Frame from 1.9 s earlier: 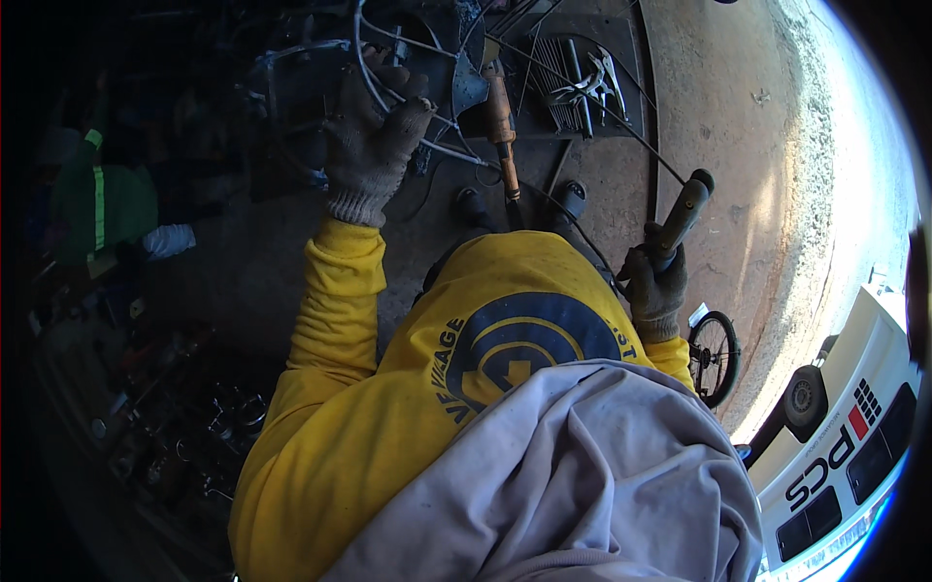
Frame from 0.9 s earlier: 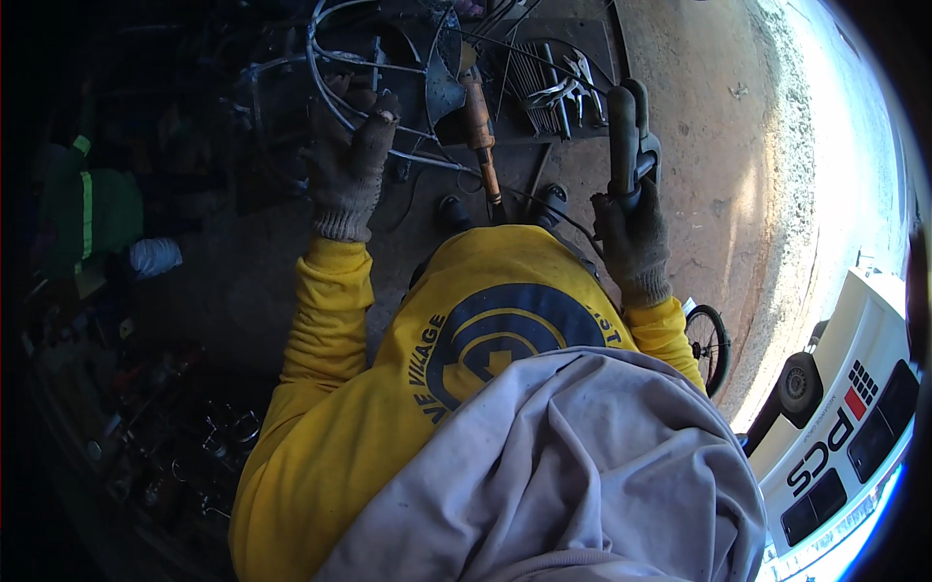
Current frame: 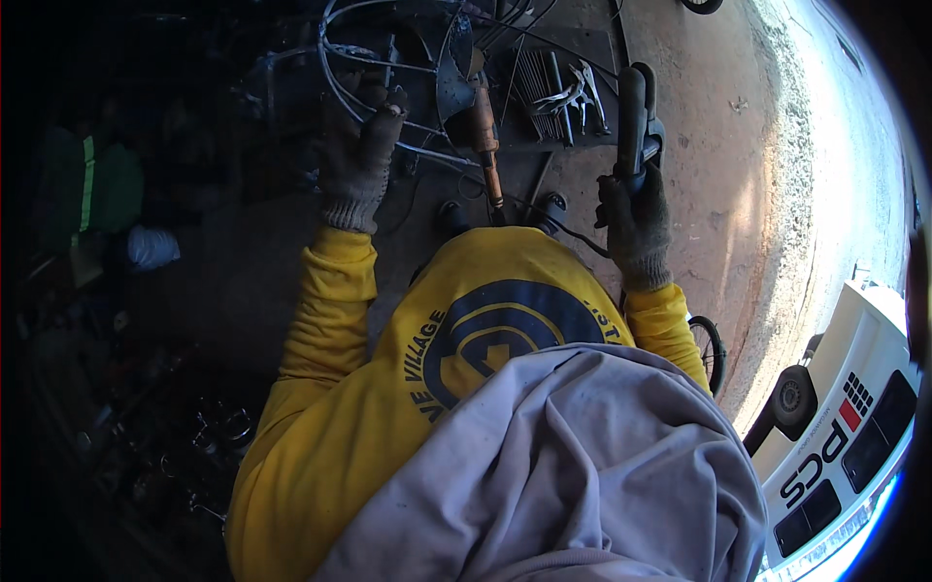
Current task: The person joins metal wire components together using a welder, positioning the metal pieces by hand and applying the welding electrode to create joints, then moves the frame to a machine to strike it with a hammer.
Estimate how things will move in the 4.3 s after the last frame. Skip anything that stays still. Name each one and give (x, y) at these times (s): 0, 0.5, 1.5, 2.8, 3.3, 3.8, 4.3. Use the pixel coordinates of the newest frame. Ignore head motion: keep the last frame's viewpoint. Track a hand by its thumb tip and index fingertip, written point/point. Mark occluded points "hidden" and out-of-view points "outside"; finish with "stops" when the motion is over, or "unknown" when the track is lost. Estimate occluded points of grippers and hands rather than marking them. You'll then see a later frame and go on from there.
welding electrode holder with rod: (635, 128) (633, 139) (633, 141) (647, 143) (665, 155) (659, 225) (657, 230)
left hand: (396, 109)/(362, 78) (397, 107)/(363, 78) (400, 106)/(368, 79) (396, 109)/(382, 77) (408, 103)/(373, 72) (401, 109)/(370, 75) (410, 117)/(374, 65)
right hand: (606, 180)/(620, 170) (606, 195)/(619, 183) (610, 194)/(621, 182) (618, 198)/(629, 184) (634, 203)/(639, 184) (631, 267)/(638, 236) (628, 268)/(635, 238)

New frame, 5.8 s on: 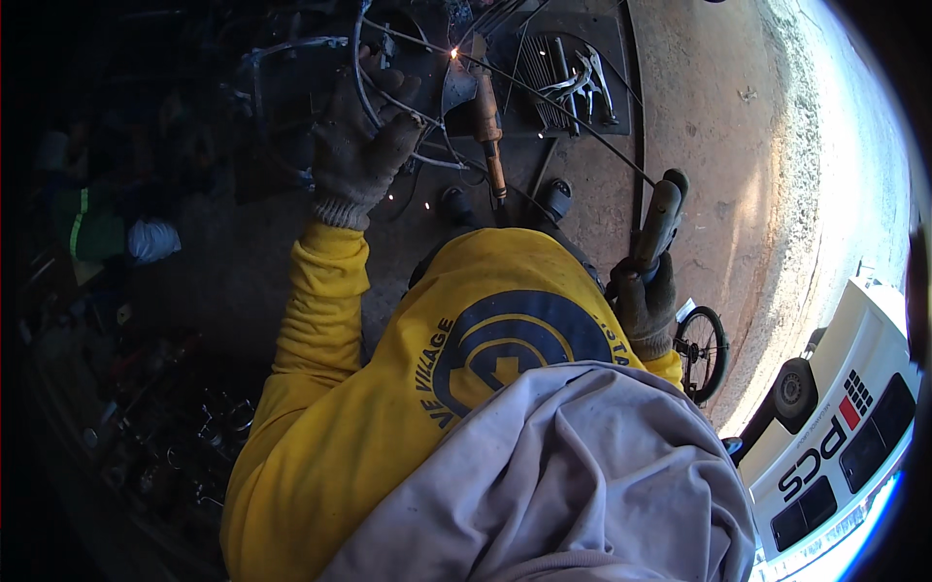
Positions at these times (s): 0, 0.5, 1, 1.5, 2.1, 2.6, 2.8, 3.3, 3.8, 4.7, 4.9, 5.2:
curved metal wire frame: (408, 76) (397, 80) (395, 77) (397, 78) (396, 81) (390, 75) stops
welding electrode holder with rod: (660, 224) (667, 212) (658, 221) (655, 221) (664, 199) (663, 193) (663, 198) (657, 227) stops
left hand: (419, 114)/(370, 57) (413, 118)/(368, 62) (409, 115)/(366, 60) (405, 113)/(373, 70) (406, 112)/(385, 65) (385, 100)/(358, 51) (389, 95)/(354, 46) (332, 85)/(352, 49) (374, 91)/(355, 50) (380, 99)/(373, 72) (382, 100)/(367, 64) (380, 89)/(361, 50)
right hand: (627, 269)/(633, 248) (641, 258)/(638, 231) (628, 267)/(631, 239) (625, 268)/(636, 238) (644, 251)/(632, 228) (653, 238)/(632, 224) (638, 247)/(635, 223) (623, 264)/(637, 236) (609, 266)/(625, 242) (610, 267)/(627, 238) (616, 266)/(632, 233) (617, 265)/(625, 245)

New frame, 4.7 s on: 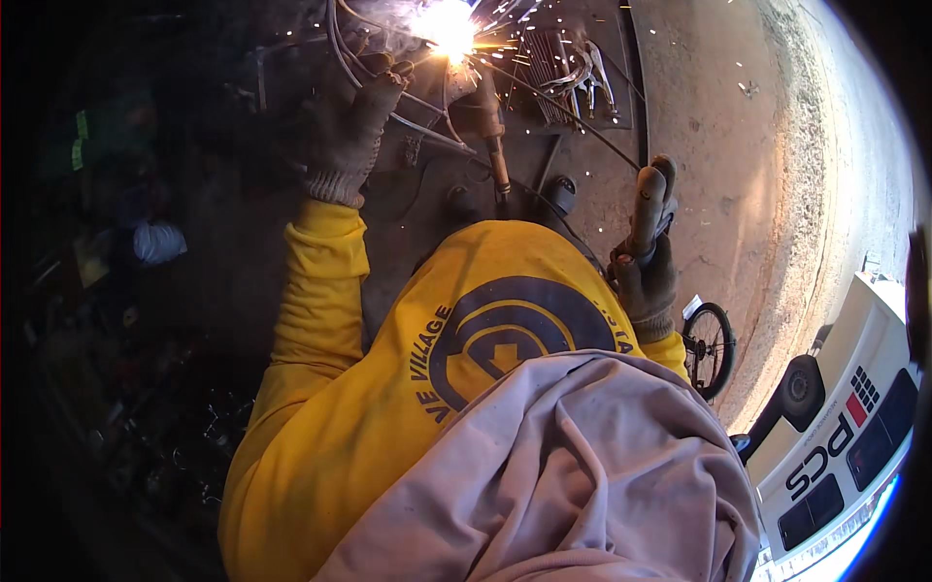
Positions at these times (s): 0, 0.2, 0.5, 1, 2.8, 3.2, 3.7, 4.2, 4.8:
welding electrode holder with rod: (651, 211) (664, 211) (658, 213) (652, 211) (672, 220) (664, 211) (656, 202) stops
left hand: (390, 88)/(383, 61) (392, 88)/(377, 54) (390, 78)/(371, 41) (368, 78)/(360, 43) (347, 56)/(356, 60) (354, 73)/(364, 49) (334, 50)/(351, 47) (327, 65)/(344, 36) (333, 52)/(349, 46)

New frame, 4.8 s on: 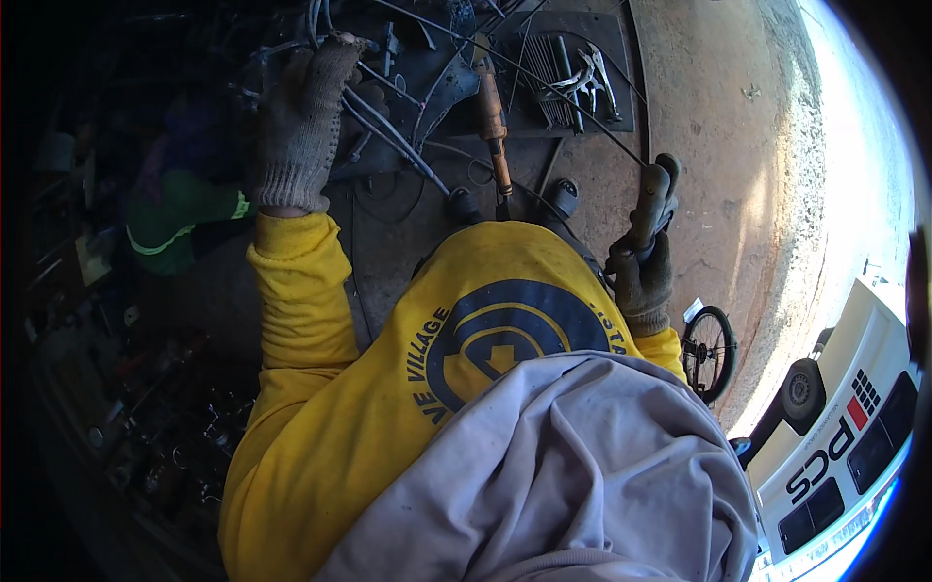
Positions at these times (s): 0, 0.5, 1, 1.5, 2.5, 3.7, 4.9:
welding electrode holder with rod: (652, 207) (643, 213) (656, 195) (626, 224) (635, 214) (651, 215) (658, 235)
left hand: (336, 57)/(352, 50) (347, 75)/(349, 43) (335, 56)/(347, 54) (335, 59)/(344, 31) (344, 72)/(344, 39) (342, 63)/(351, 40) (370, 9)/outside
right hand: (619, 248)/(630, 227) (620, 248)/(637, 224) (624, 241)/(630, 216) (616, 245)/(614, 219) (608, 252)/(629, 219) (617, 249)/(634, 222) (627, 259)/(647, 240)

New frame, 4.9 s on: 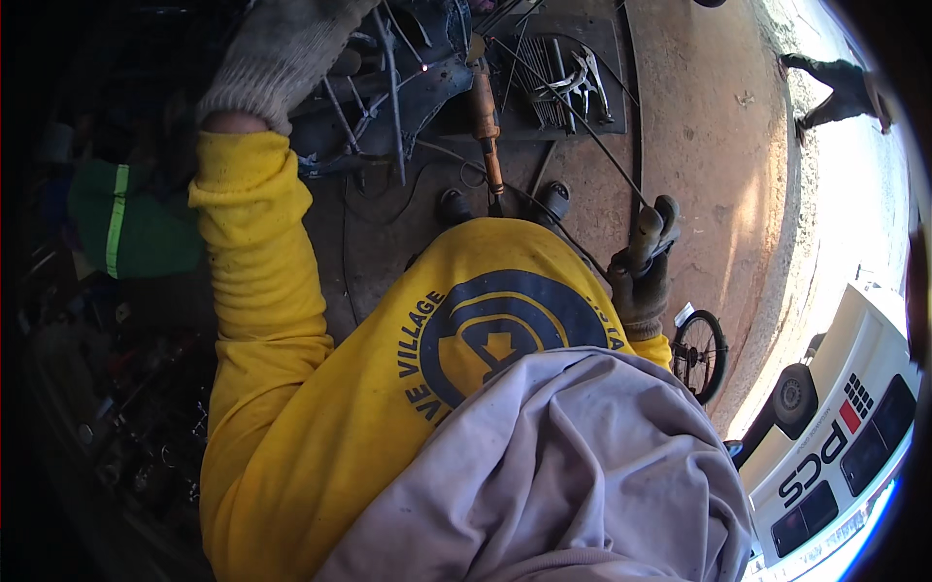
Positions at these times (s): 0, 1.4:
curved metal wire frame: (382, 61) (284, 73)
welding electrode holder with rod: (651, 237) (697, 232)
left hand: (368, 1)/outside (193, 101)/(214, 0)
right hand: (619, 261)/(639, 242) (659, 249)/(669, 232)

